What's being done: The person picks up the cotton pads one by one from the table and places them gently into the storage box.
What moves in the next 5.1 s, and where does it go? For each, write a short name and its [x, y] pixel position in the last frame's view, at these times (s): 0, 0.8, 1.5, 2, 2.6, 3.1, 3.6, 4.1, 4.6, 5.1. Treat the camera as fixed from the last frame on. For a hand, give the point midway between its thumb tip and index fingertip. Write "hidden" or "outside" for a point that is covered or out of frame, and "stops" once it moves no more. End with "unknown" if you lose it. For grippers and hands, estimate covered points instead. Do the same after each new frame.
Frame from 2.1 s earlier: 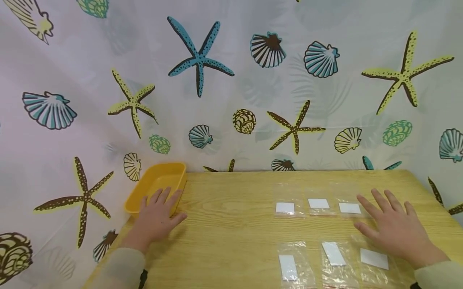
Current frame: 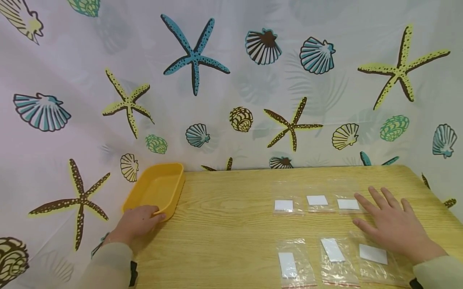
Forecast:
yellow plastic storage box: [155, 190] [162, 192] [177, 194] [189, 198] [200, 202] [212, 206] [231, 212] [242, 217] stops
left hand: [158, 210] [164, 212] [180, 215] [193, 218] [208, 223] [218, 231] [234, 242] [245, 247] [233, 214] [205, 199]

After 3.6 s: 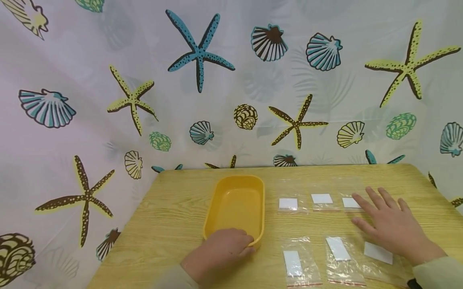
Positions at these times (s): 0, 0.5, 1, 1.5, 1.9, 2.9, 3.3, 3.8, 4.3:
yellow plastic storage box: [235, 210] [246, 215] [245, 219] stops
left hand: [239, 239] [250, 245] [237, 212] [209, 196] [212, 200] stops

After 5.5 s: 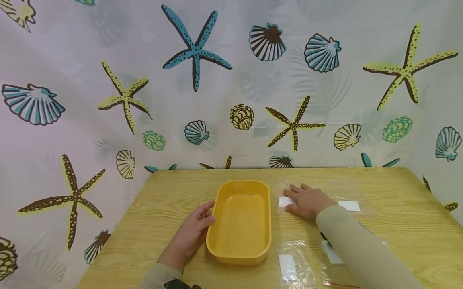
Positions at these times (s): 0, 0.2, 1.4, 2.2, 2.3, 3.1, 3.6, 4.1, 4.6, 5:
cotton pad in clear zip bag: [286, 200] [286, 199] [285, 195] [267, 199] [260, 202] [241, 235] stops
right hand: [267, 193] [268, 192] [268, 186] [252, 189] [246, 191] [228, 201] [232, 200] [246, 193] [265, 188] [276, 187]

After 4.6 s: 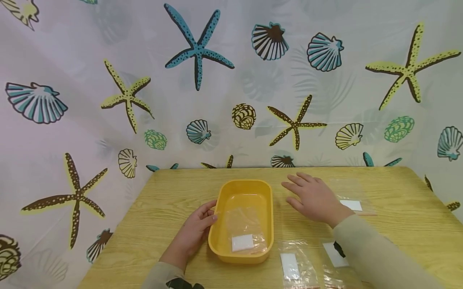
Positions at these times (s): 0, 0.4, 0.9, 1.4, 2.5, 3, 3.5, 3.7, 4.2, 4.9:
cotton pad in clear zip bag: [321, 197] [321, 197] [321, 197] [321, 197] [314, 198] [313, 195] [302, 190] [294, 187] [279, 189] [263, 195]
right hand: [267, 187] [278, 187] [294, 188] [295, 191] [290, 193] [292, 191] [281, 188] [274, 186] [261, 187] [247, 193]

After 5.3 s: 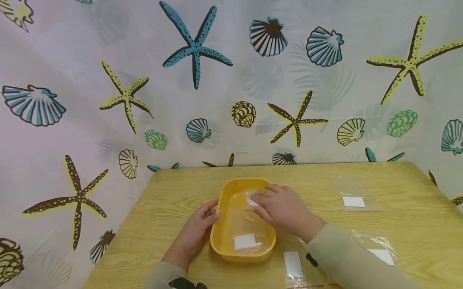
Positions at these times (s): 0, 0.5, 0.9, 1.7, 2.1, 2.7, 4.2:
cotton pad in clear zip bag: [253, 199] [243, 223] stops
right hand: [238, 197] [230, 202] [234, 200] [250, 193] [262, 190] [286, 186] [323, 188]

